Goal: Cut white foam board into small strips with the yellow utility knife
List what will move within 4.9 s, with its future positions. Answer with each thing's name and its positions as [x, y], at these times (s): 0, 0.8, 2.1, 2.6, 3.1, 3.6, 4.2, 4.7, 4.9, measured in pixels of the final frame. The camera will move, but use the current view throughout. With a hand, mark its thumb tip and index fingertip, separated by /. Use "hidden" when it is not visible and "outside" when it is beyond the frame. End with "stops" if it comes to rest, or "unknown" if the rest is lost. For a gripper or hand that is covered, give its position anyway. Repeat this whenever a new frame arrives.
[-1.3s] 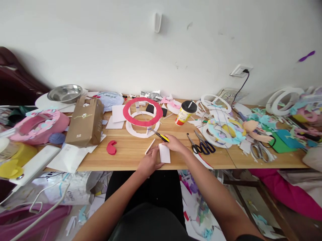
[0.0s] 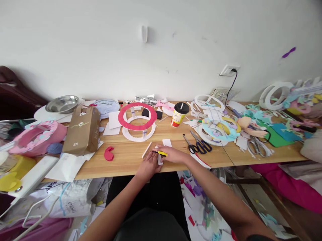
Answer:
yellow utility knife: [160, 153] [156, 157] [183, 151] [184, 148] stops
wide white foam board piece: [167, 143] [167, 143] [167, 143] [167, 143] [167, 143] [167, 143] [167, 143] [166, 155] [165, 158]
narrow white foam board strip: [160, 160] [158, 159] [158, 163] [159, 165] [162, 168] [165, 169] [173, 164] [172, 157] [169, 155]
left hand: [160, 164]/[160, 153] [156, 168]/[160, 158] [158, 162]/[160, 163] [161, 165]/[160, 166] [163, 167]/[163, 169] [167, 170]/[167, 171] [170, 156]/[169, 155] [166, 164]/[166, 149] [165, 164]/[165, 148]
right hand: [161, 162]/[153, 151] [160, 169]/[150, 152] [179, 152]/[179, 146] [161, 182]/[160, 150] [163, 184]/[161, 152] [166, 187]/[167, 153] [172, 178]/[174, 150] [172, 168]/[166, 143] [170, 165]/[161, 142]

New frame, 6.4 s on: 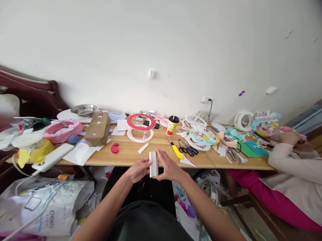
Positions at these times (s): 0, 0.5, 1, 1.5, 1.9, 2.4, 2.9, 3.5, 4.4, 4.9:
wide white foam board piece: [152, 164] [152, 165] [152, 165] [144, 167] [158, 149] stops
left hand: [153, 161]/[157, 160] [156, 162]/[158, 161] [159, 165]/[159, 163] [148, 167]/[149, 161] [162, 153]/[161, 148] [162, 151]/[161, 150] [160, 151]/[160, 151] [160, 152]/[159, 151] [160, 153]/[163, 150] [160, 154]/[163, 151]
right hand: [155, 177]/[156, 148] [157, 178]/[154, 152] [157, 181]/[153, 155] [158, 172]/[158, 165] [163, 149]/[161, 142] stops

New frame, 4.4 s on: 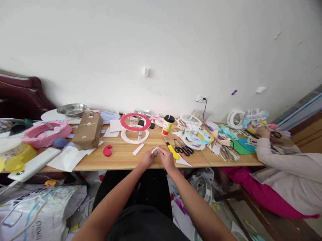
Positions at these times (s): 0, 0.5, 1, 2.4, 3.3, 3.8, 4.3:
wide white foam board piece: [154, 151] [154, 150] [156, 157] [155, 156] [151, 160] [153, 155] [154, 156]
left hand: [155, 154]/[159, 151] [156, 155]/[159, 152] [159, 163]/[158, 162] [147, 158]/[145, 155] [144, 164]/[146, 155] [148, 160]/[149, 154] [151, 159]/[151, 159]
right hand: [159, 149]/[156, 145] [158, 149]/[156, 145] [160, 153]/[157, 152] [162, 159]/[161, 157] [158, 163]/[157, 164] unknown

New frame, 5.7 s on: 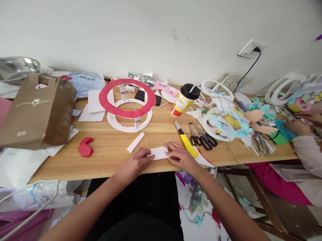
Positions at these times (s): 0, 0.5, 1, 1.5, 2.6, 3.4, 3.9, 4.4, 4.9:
yellow utility knife: [187, 143] [187, 143] [187, 143] [187, 143] [163, 155] [159, 156] stops
wide white foam board piece: [159, 154] [158, 155] [155, 155] stops
left hand: [151, 160]/[157, 159] [148, 156]/[155, 157] [145, 154]/[153, 152] [147, 167]/[155, 156] [149, 163]/[154, 158] [150, 163]/[155, 157] [149, 164]/[156, 155] [151, 162]/[156, 156] [151, 161]/[156, 156]
right hand: [169, 157]/[167, 158] [166, 161]/[164, 160] [161, 167]/[157, 163] [160, 167]/[158, 162] [167, 161]/[162, 151] [167, 164]/[160, 153] [167, 165]/[159, 153] [165, 166]/[158, 153] [168, 166]/[158, 153]

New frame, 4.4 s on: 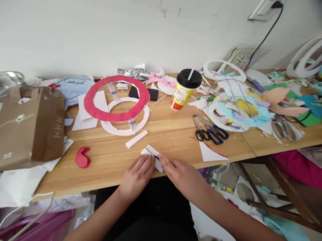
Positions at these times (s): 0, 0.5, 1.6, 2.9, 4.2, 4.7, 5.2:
yellow utility knife: [160, 159] [160, 160] [169, 166] [180, 180] [184, 143] stops
narrow white foam board strip: [153, 151] [155, 152] [160, 153] [161, 155] [155, 157] stops
left hand: [151, 168]/[157, 160] [150, 167]/[156, 160] [152, 166]/[157, 160] [150, 166]/[158, 161] [151, 172]/[156, 165] [152, 170]/[152, 169] [154, 168]/[152, 168]
right hand: [168, 169]/[159, 156] [172, 169]/[159, 155] [180, 176]/[166, 162] [193, 190]/[176, 172] [162, 162]/[162, 156] [159, 164]/[161, 161] [158, 166]/[160, 158]

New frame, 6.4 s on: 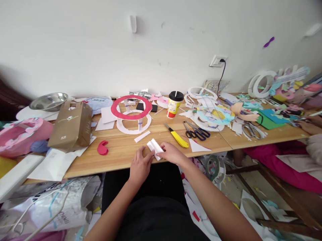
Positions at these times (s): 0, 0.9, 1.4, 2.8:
yellow utility knife: [178, 137] [178, 137] [178, 137] [159, 160]
wide white foam board piece: [155, 151] [153, 193] [147, 180] [142, 152]
left hand: [151, 159]/[154, 152] [146, 195]/[153, 184] [147, 186]/[149, 178] [141, 156]/[142, 151]
right hand: [157, 154]/[160, 151] [157, 189]/[157, 186] [174, 150]/[172, 143] [163, 167]/[160, 154]

